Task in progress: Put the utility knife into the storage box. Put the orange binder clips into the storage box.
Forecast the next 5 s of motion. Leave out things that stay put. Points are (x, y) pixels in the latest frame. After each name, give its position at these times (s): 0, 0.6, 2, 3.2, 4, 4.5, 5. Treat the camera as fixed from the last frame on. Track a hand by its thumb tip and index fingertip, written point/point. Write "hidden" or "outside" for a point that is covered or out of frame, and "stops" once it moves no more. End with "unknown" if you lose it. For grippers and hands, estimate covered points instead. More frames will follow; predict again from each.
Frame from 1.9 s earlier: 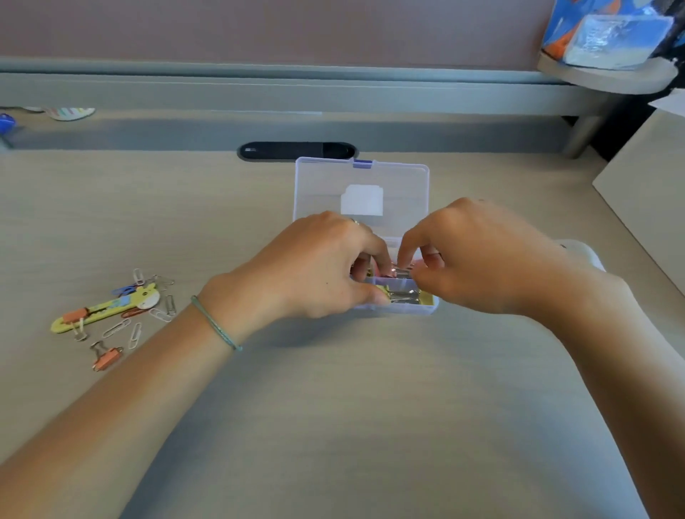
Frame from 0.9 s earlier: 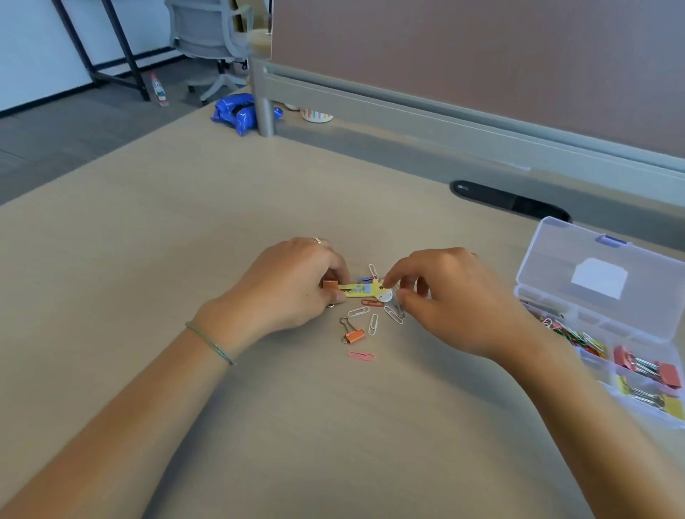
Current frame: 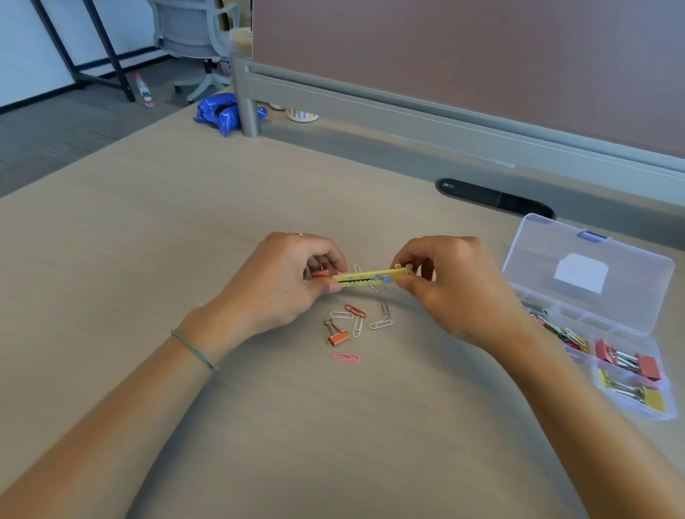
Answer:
yellow utility knife: (366, 277) (561, 265) (601, 332) (610, 337) stops
orange binder clip: (338, 337) (338, 337) hidden (340, 336) (329, 284) (536, 287) (558, 339)
orange binder clip: (321, 274) hidden (342, 290) (342, 290) (464, 296) (556, 301) (581, 340)
left hand: (336, 287)/(343, 274) (412, 283)/(423, 281) (506, 300)/(515, 292) (346, 351)/(359, 325) (337, 298)/(324, 288) (549, 304)/(552, 299) (579, 328)/(577, 332)
right hand: (399, 274)/(395, 271) (587, 274)/(583, 273) (641, 331)/(639, 331) (373, 284)/(358, 284) (349, 297)/(347, 289) (573, 310)/(548, 298) (597, 345)/(582, 336)

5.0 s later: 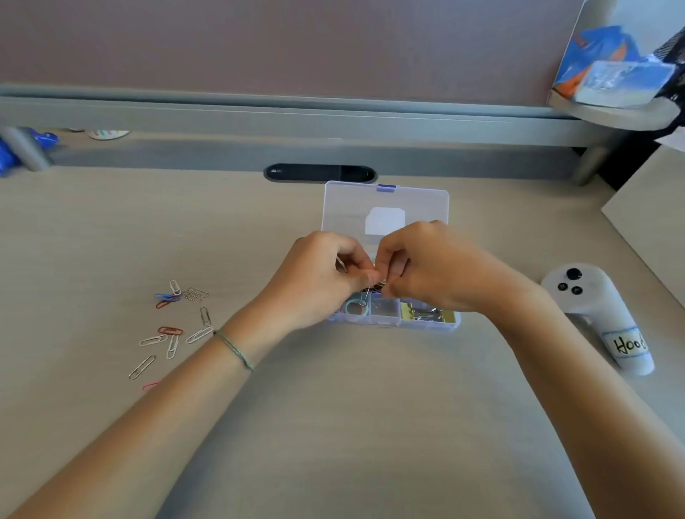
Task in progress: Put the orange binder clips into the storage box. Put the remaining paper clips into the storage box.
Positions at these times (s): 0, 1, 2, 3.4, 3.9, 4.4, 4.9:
orange binder clip: (366, 291) (391, 306) stops
orange binder clip: (381, 286) (401, 275) (386, 301) stops
bunch of assorted paper clips: (180, 316) (180, 316) (180, 316) (198, 352) (194, 374) (190, 395) (134, 311)
left hand: (375, 276)/(371, 280) (393, 286)/(392, 288) (329, 278)/(333, 288) (189, 369)/(198, 299) (142, 274)/(170, 271) (147, 284)/(176, 291) (106, 264)/(176, 264)
right hand: (389, 286)/(376, 282) (394, 275)/(387, 281) (372, 273)/(348, 280) (196, 379)/(205, 305) (141, 369)/(165, 349) (154, 373)/(201, 363) (101, 266)/(154, 292)

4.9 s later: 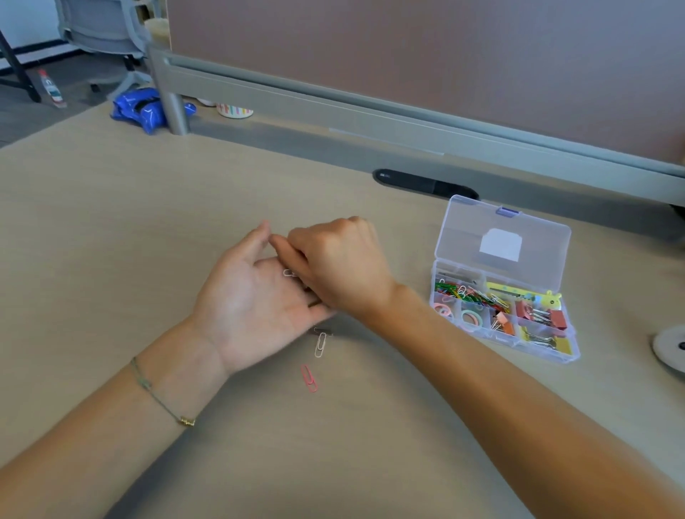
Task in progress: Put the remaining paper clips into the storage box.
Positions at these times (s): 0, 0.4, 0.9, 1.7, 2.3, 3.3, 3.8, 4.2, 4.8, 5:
bunch of assorted paper clips: (292, 275) (289, 296) (280, 292) (266, 285) (282, 302) hidden hidden hidden hidden hidden
pink paper clip: (308, 378) (308, 378) (308, 378) (308, 378) (308, 378) (308, 378) (318, 378) (388, 328) (478, 263) (471, 280)
white and silver paper clips: (321, 340) (321, 340) (321, 340) (321, 340) (321, 340) (317, 346) (356, 343) (373, 325) (513, 283) (505, 290)
left hand: (279, 227)/(337, 241) (293, 266)/(316, 254) (282, 264)/(265, 275) (287, 273)/(302, 259) (304, 292)/(322, 277) (276, 254)/(284, 263) (321, 372)/(319, 369) (276, 367)/(296, 385) (477, 254)/(468, 263) (471, 267)/(470, 273)
right hand: (281, 228)/(314, 261) (251, 237)/(295, 262) (335, 296)/(326, 283) (368, 291)/(349, 284) (360, 278)/(364, 283) (323, 345)/(323, 342) (361, 337)/(367, 339) (381, 322)/(387, 325) (507, 272)/(511, 274) (503, 283)/(509, 284)

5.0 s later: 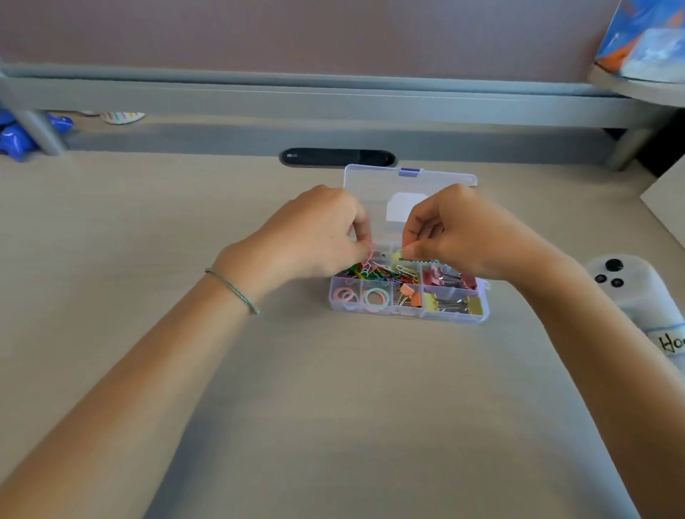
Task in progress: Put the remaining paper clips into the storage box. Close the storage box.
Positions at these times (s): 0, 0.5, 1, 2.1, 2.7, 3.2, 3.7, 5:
clear plastic storage box with hinged lid: (409, 255) (409, 255) (409, 255) (409, 255) (409, 255) (409, 255) (409, 252) (398, 273)
left hand: (367, 243)/(364, 250) (385, 245)/(374, 258) (369, 182)/(378, 217) (374, 182)/(417, 223) (355, 254)/(368, 253) (355, 262)/(362, 261) (334, 312)/(333, 185) (368, 259)/(356, 231)
right hand: (403, 252)/(407, 253) (397, 251)/(396, 253) (413, 222)/(407, 229) (424, 224)/(412, 234) (380, 251)/(371, 253) (418, 215)/(407, 219) (407, 146)/(410, 174) (402, 294)/(411, 287)

